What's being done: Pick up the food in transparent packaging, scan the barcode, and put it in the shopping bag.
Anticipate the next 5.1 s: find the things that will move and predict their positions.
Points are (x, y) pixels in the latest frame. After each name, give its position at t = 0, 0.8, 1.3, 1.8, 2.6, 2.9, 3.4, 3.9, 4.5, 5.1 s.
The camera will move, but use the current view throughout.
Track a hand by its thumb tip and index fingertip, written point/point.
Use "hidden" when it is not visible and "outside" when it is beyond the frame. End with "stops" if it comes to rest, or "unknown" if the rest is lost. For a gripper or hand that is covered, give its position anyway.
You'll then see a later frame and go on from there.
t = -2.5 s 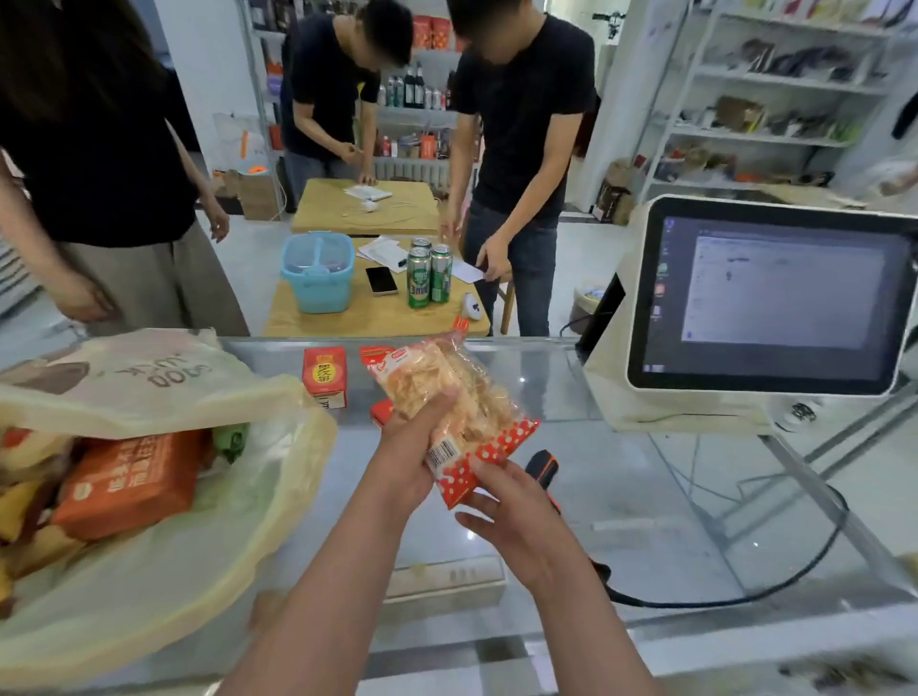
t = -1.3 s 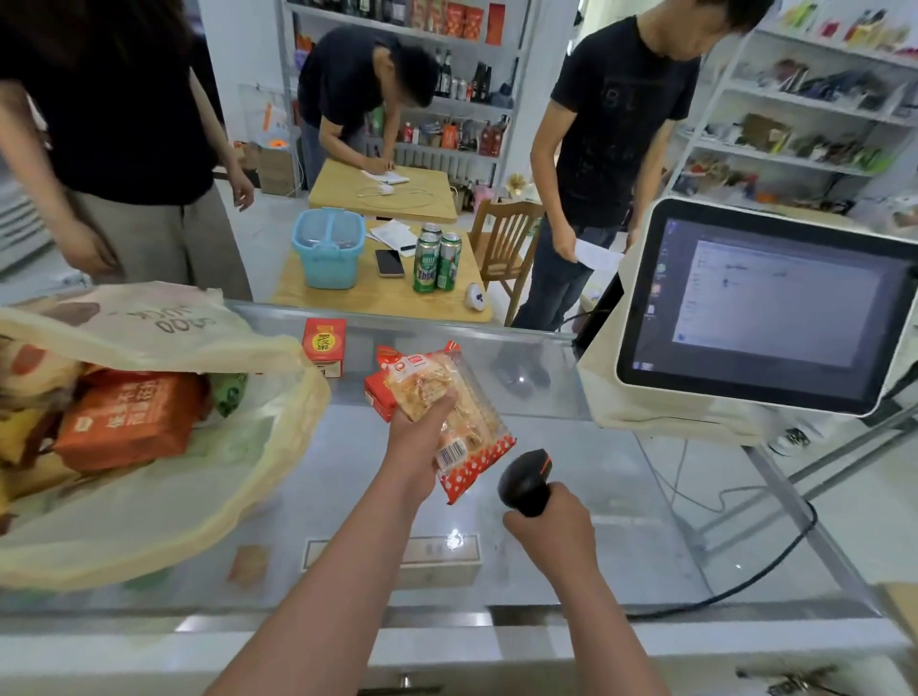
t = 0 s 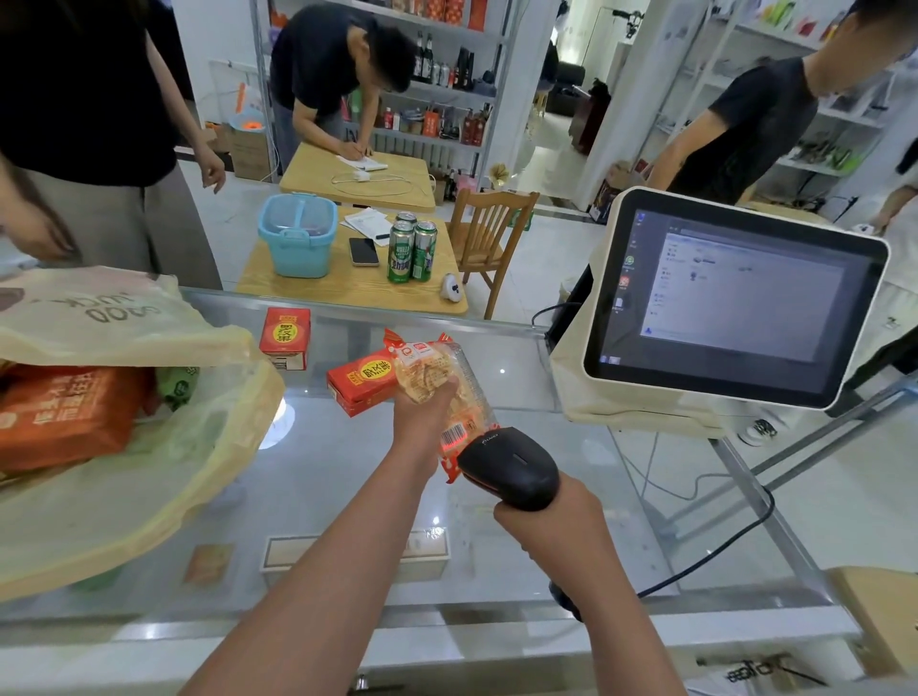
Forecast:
transparent snack bag with red trim: (445, 399) (447, 412) (473, 436) (497, 426) outside outside outside outside outside outside
pale yellow plastic shopping bag: (122, 423) (122, 423) (122, 423) (122, 423) (16, 415) outside outside outside outside outside
left hand: (455, 378)/(426, 373) (450, 385)/(422, 375) (447, 405)/(427, 399) (389, 390)/(425, 395) outside/(15, 294) outside outside outside outside outside
right hand: (512, 507)/(517, 505) (510, 504)/(521, 495) (519, 504)/(524, 489) (420, 450)/(450, 400) (89, 468)/(110, 446) (33, 396)/(52, 380) outside/(24, 305) outside outside outside

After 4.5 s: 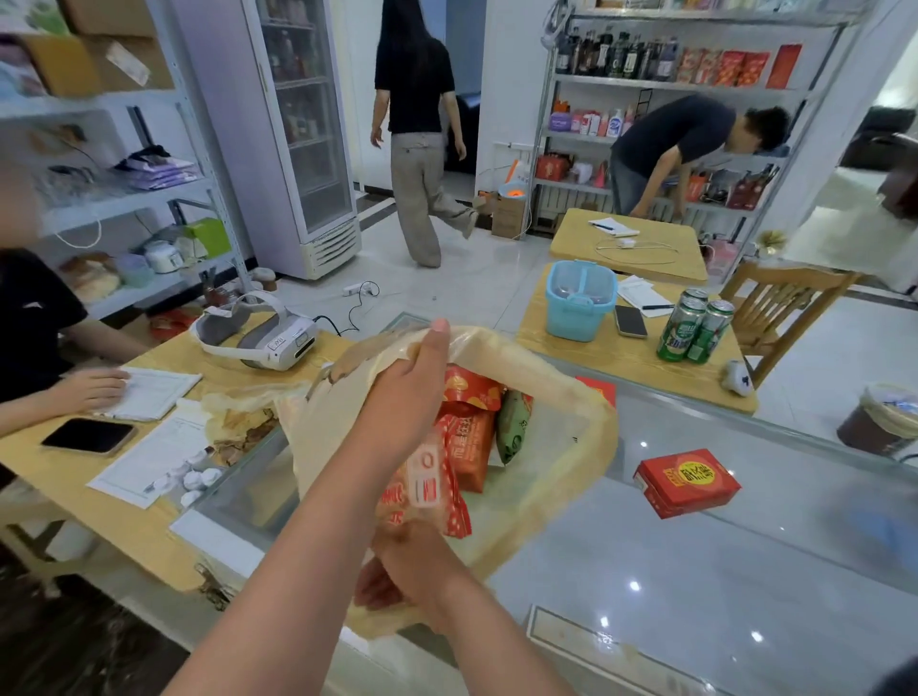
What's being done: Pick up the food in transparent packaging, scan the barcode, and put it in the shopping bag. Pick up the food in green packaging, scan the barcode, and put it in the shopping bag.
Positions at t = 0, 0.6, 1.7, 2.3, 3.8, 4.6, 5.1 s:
transparent snack bag with red trim: (425, 485) (461, 414) (501, 469) stops
pale yellow plastic shopping bag: (448, 459) (476, 460) (476, 470) (556, 482) stops
green snack packet: hidden hidden hidden (806, 576) (826, 636) (848, 683) (841, 663)
left hand: (441, 311)/(464, 372) (456, 303)/(446, 370) (584, 426)/(593, 461) (753, 510)/(662, 480) (825, 625)/(824, 568) (894, 621)/(902, 665) (893, 602)/(885, 645)
right hand: (372, 543)/(352, 560) (399, 445)/(399, 470) (518, 500)/(516, 488) (824, 609)/(841, 544) outside outside outside

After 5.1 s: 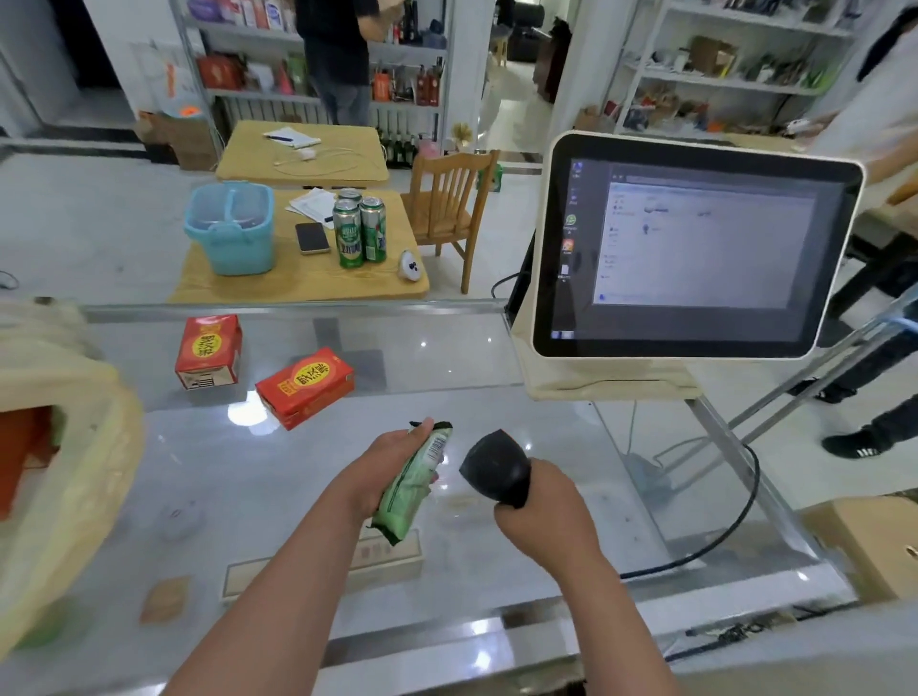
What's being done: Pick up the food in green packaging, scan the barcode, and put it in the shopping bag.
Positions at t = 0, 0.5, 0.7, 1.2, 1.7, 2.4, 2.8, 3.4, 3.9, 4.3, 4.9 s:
black handheld barcode scanner: (502, 476) (498, 476) (500, 475) (504, 476) (508, 475) (512, 475) (502, 470) (469, 478) (480, 477) stops
pale yellow plastic shopping bag: (60, 452) (60, 452) (60, 452) (60, 452) (60, 452) (60, 452) (60, 452) (60, 452) (60, 452) (60, 452) outside
green snack packet: (412, 482) (413, 489) (413, 490) (412, 492) (413, 492) (415, 492) (416, 494) (406, 480) (201, 548) outside (7, 481)
left hand: (435, 418)/(441, 451) (436, 425)/(444, 453) (437, 426)/(444, 458) (437, 429)/(446, 457) (435, 428)/(443, 455) (438, 431)/(446, 459) (439, 430)/(447, 459) (406, 402)/(415, 426) (167, 435)/(196, 471) outside (97, 612)/(108, 593)
right hand: (510, 504)/(512, 497) (513, 512)/(511, 500) (514, 508)/(514, 498) (516, 511)/(518, 499) (519, 510)/(525, 501) (524, 512)/(527, 502) (516, 502)/(523, 499) (460, 509)/(484, 430) (170, 561)/(186, 539) outside outside

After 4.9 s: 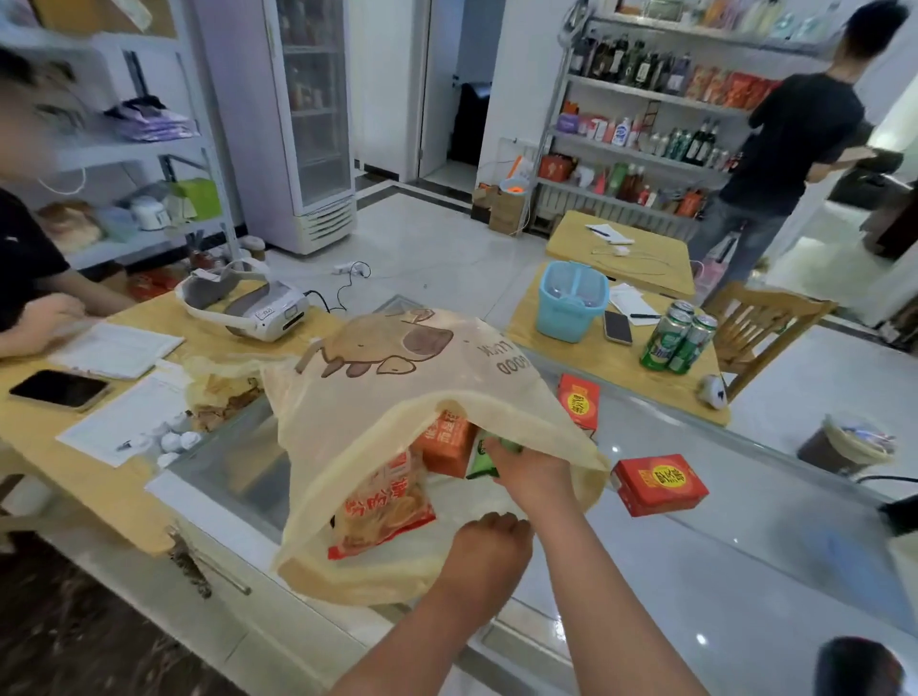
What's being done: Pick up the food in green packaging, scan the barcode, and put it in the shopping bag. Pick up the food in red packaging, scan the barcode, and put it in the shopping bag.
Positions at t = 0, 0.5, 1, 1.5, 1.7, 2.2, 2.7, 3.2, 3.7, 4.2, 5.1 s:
black handheld barcode scanner: (858, 672) (858, 672) (858, 672) (858, 672) (858, 672) (858, 672) (858, 672) (858, 672) outside outside outside
pale yellow plastic shopping bag: (423, 445) (428, 447) (486, 464) stops
green snack packet: (488, 455) (492, 451) (506, 465) stops
red box with yellow label: (660, 484) (660, 484) (650, 478) (671, 494) (709, 525) (761, 557) (736, 592) (723, 629) (752, 590) (760, 603) (753, 593)
left hand: (487, 584)/(504, 577) (544, 540)/(521, 552) (658, 534)/(649, 546) (610, 496)/(596, 466) (693, 529)/(672, 492) (787, 600)/(761, 546) (760, 584)/(730, 535) (765, 643)/(741, 604) (802, 577)/(767, 539) (814, 587)/(786, 560) (811, 580)/(776, 562)
right hand: (488, 433)/(495, 412) (525, 436)/(521, 449) (638, 475)/(678, 459) (704, 472)/(682, 481) (785, 517)/(732, 517) (828, 563)/(781, 551) (773, 570)/(743, 565) (781, 609)/(797, 576) outside outside outside

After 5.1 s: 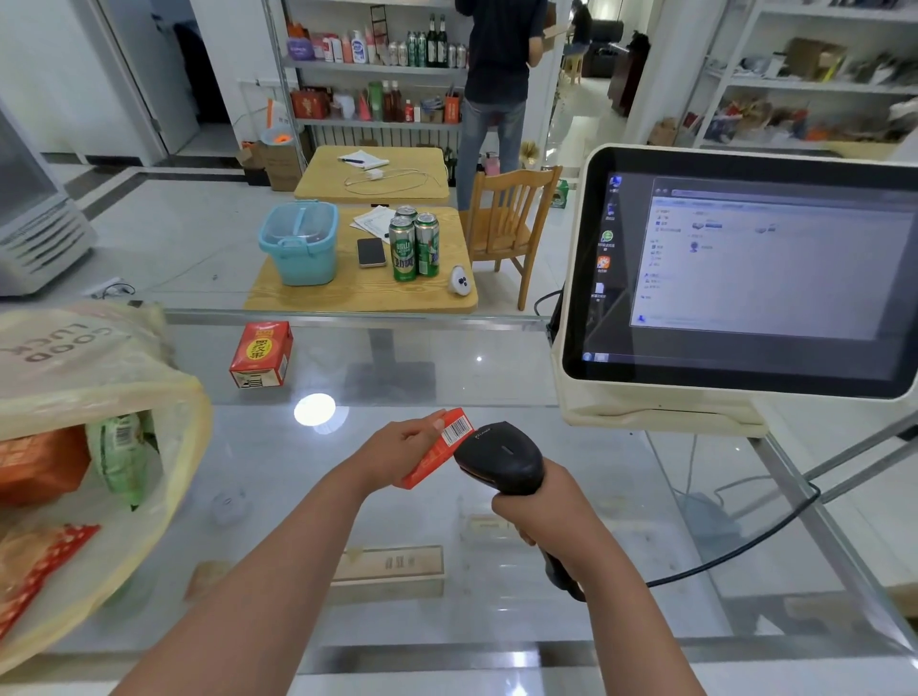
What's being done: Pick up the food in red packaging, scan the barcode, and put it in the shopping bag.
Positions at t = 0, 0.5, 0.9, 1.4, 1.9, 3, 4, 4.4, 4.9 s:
black handheld barcode scanner: (511, 471) (509, 471) (513, 468) (481, 463) (486, 468) stops
pale yellow plastic shopping bag: (93, 466) (93, 466) (93, 466) (93, 466) (93, 466) outside outside outside (53, 479)
red box with yellow label: (438, 446) (438, 446) (441, 449) (395, 450) (179, 519) hidden hidden hidden outside
red box with yellow label: (261, 353) (261, 353) (261, 353) (261, 353) (261, 353) (261, 353) (264, 342) (272, 355) (302, 403)
left hand: (444, 418)/(441, 414) (444, 421)/(441, 411) (450, 424)/(445, 409) (408, 429)/(388, 399) (24, 465)/(58, 461) outside (124, 350)/(80, 325) (54, 369)/(50, 343) (246, 380)/(255, 365)
right hand: (507, 503)/(509, 489) (505, 506)/(507, 491) (501, 496)/(511, 486) (441, 457)/(490, 402) (152, 506)/(195, 469) outside (233, 377)/(234, 349) (261, 392)/(250, 376) (321, 416)/(319, 406)

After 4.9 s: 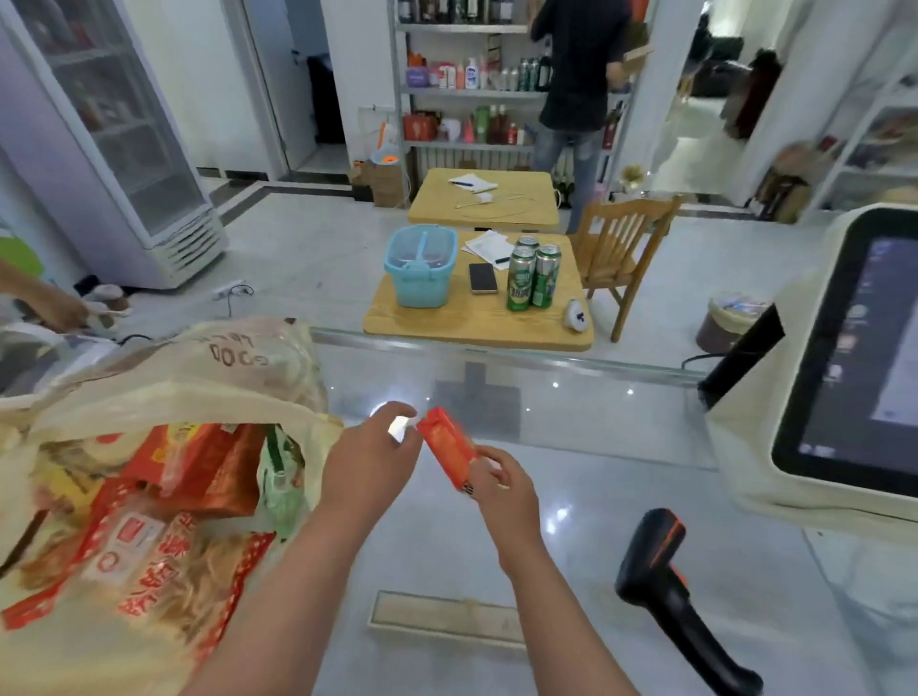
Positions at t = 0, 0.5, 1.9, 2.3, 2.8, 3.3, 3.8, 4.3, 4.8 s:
black handheld barcode scanner: (671, 596) (671, 596) (671, 596) (662, 584) (665, 597) (711, 599) (714, 598) (717, 587) (659, 556)
red box with yellow label: (449, 448) (538, 570) (554, 516) (564, 515) (568, 517) (575, 523) (576, 525) (578, 529) (562, 539)
left hand: (410, 425)/(416, 408) (530, 630)/(549, 522) (562, 510)/(571, 488) (563, 507)/(567, 481) (572, 513)/(568, 482) (577, 518)/(574, 488) (580, 520)/(574, 490) (580, 523)/(578, 492) (574, 535)/(544, 495)
right hand: (471, 467)/(468, 454) (567, 593)/(531, 605) (589, 549)/(573, 505) (662, 610)/(693, 560) (668, 629)/(674, 624) (713, 639)/(701, 619) (713, 635)/(701, 617) (698, 624)/(704, 603) (654, 597)/(667, 566)

